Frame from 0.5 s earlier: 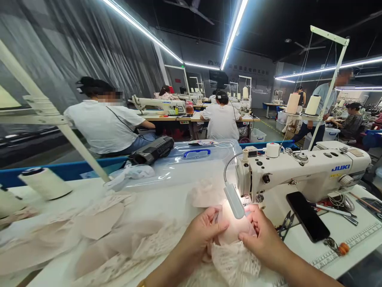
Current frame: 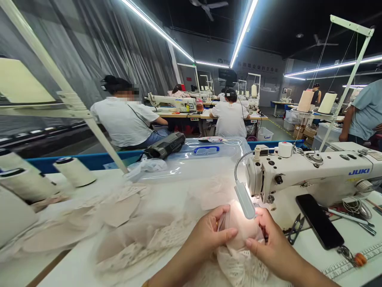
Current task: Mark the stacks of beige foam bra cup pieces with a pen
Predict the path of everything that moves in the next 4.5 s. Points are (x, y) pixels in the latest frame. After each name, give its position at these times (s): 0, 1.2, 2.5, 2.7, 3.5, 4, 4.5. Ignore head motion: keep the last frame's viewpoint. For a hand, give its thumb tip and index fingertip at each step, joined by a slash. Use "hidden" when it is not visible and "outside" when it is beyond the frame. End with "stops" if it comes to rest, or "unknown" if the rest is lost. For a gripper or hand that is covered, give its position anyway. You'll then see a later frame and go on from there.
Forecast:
beige lace bra piece with foam cups: (240, 246) (237, 243) (234, 243) (235, 246) (234, 247) (233, 248) (230, 250)
left hand: (241, 230)/(242, 212) (228, 233)/(233, 205) (220, 235)/(233, 207) (233, 219)/(233, 209) (236, 225)/(233, 207) (234, 228)/(234, 207) (227, 211)/(230, 218)
right hand: (248, 244)/(249, 217) (255, 232)/(254, 214) (256, 242)/(256, 229) (255, 245)/(254, 231) (256, 244)/(251, 235) (256, 245)/(250, 237) (258, 252)/(251, 245)

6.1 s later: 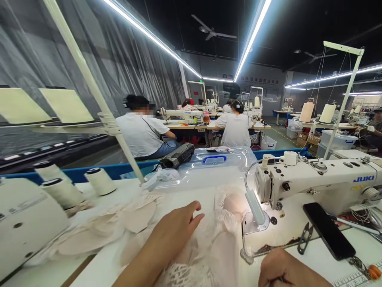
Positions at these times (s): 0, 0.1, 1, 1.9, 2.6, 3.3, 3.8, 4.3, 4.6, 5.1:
beige lace bra piece with foam cups: (215, 259) (214, 260) (248, 264) (250, 284) (263, 282) (253, 271) (264, 264) (260, 269) (258, 265) (259, 247)
left hand: (201, 212)/(201, 214) (198, 208)/(197, 211) (251, 267)/(253, 245) (270, 281)/(257, 276) outside/(262, 275) (273, 276)/(262, 266) (255, 237)/(261, 228) (261, 246)/(263, 235) (265, 257)/(265, 237) (259, 248)/(260, 238)
right hand: outside outside (265, 247)/(261, 236) (271, 281)/(260, 258) unknown

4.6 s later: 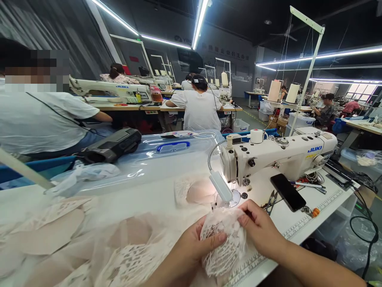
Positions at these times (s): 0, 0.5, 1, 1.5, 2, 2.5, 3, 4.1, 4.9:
beige lace bra piece with foam cups: (224, 241) (225, 225) (229, 234) (226, 253) (221, 252) (211, 236) (211, 234) (215, 227) (216, 226)
left hand: (230, 232)/(232, 214) (224, 226)/(227, 217) (215, 246)/(215, 252) (202, 219)/(201, 237) (219, 233)/(221, 222) (207, 210)/(212, 207) (207, 210)/(215, 200) (210, 209)/(211, 206) (211, 209)/(206, 203)
right hand: (234, 217)/(240, 222) (237, 196)/(241, 206) (232, 204)/(234, 208) (244, 263)/(232, 241) (213, 250)/(219, 233) (236, 217)/(232, 212) (225, 223)/(229, 218) (232, 215)/(238, 208) (234, 215)/(236, 207)

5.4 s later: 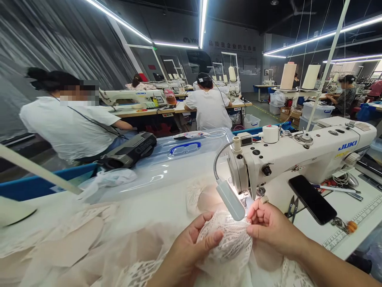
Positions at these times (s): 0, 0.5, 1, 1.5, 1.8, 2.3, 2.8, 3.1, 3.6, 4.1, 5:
beige lace bra piece with foam cups: (230, 247) (233, 246) (230, 240) (221, 239) (219, 243) (221, 235) (221, 238) (220, 246) (190, 272) outside outside
left hand: (226, 228)/(222, 215) (222, 237)/(219, 214) (212, 220)/(216, 207) (209, 211)/(208, 219) (205, 217)/(222, 211) (215, 234)/(223, 214) (156, 216)/(167, 208) (123, 254)/(131, 239) (144, 247)/(131, 259) (77, 277)/(102, 268) outside
right hand: (248, 233)/(249, 221) (248, 223)/(254, 216) (244, 224)/(253, 218) (238, 244)/(244, 228) (245, 225)/(251, 217) (246, 222)/(251, 216) (246, 228)/(251, 222) (251, 222)/(254, 219) outside outside outside

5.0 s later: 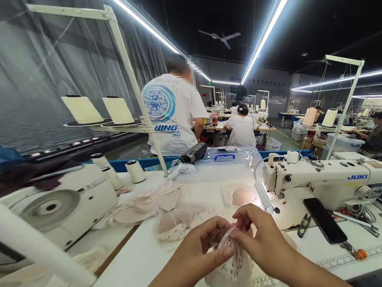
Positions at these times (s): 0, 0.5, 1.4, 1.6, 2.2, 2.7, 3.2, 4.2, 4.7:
beige lace bra piece with foam cups: (233, 259) (246, 263) (259, 244) (253, 244) (256, 223) (254, 219) (254, 218) (256, 225) (257, 220)
left hand: (232, 242)/(232, 235) (247, 255)/(233, 257) (252, 230)/(245, 234) (241, 219)/(236, 225) (254, 200)/(252, 199) (252, 202)/(250, 200) (252, 202)/(251, 201) (253, 204)/(244, 199) (258, 209)/(246, 197)
right hand: (233, 237)/(232, 225) (249, 242)/(248, 237) (272, 224)/(271, 232) (274, 220)/(274, 230) (268, 209)/(272, 217) (267, 210)/(271, 218) (268, 211)/(270, 220) (271, 206)/(275, 216) (271, 206)/(274, 214)

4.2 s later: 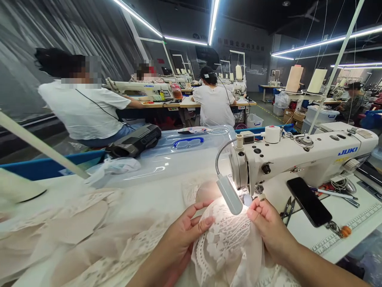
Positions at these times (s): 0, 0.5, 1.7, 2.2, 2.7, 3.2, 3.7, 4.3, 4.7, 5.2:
beige lace bra piece with foam cups: (226, 241) (227, 233) (227, 231) (227, 232) (218, 232) (219, 233) (219, 232) (215, 233) stops
left hand: (218, 214)/(212, 200) (226, 222)/(214, 198) (221, 218)/(215, 201) (219, 215)/(214, 200) (210, 214)/(208, 199) (210, 214)/(209, 202) (208, 212)/(208, 205) (205, 209)/(204, 217) (201, 207)/(200, 206) (213, 220)/(203, 219)
right hand: (246, 209)/(253, 217) (246, 210)/(252, 216) (246, 211)/(253, 217) (245, 214)/(253, 218) (238, 233)/(242, 228) (236, 227)/(244, 222) (237, 228)/(244, 223) (235, 230)/(244, 223) (235, 230)/(244, 223) (234, 233)/(242, 226)

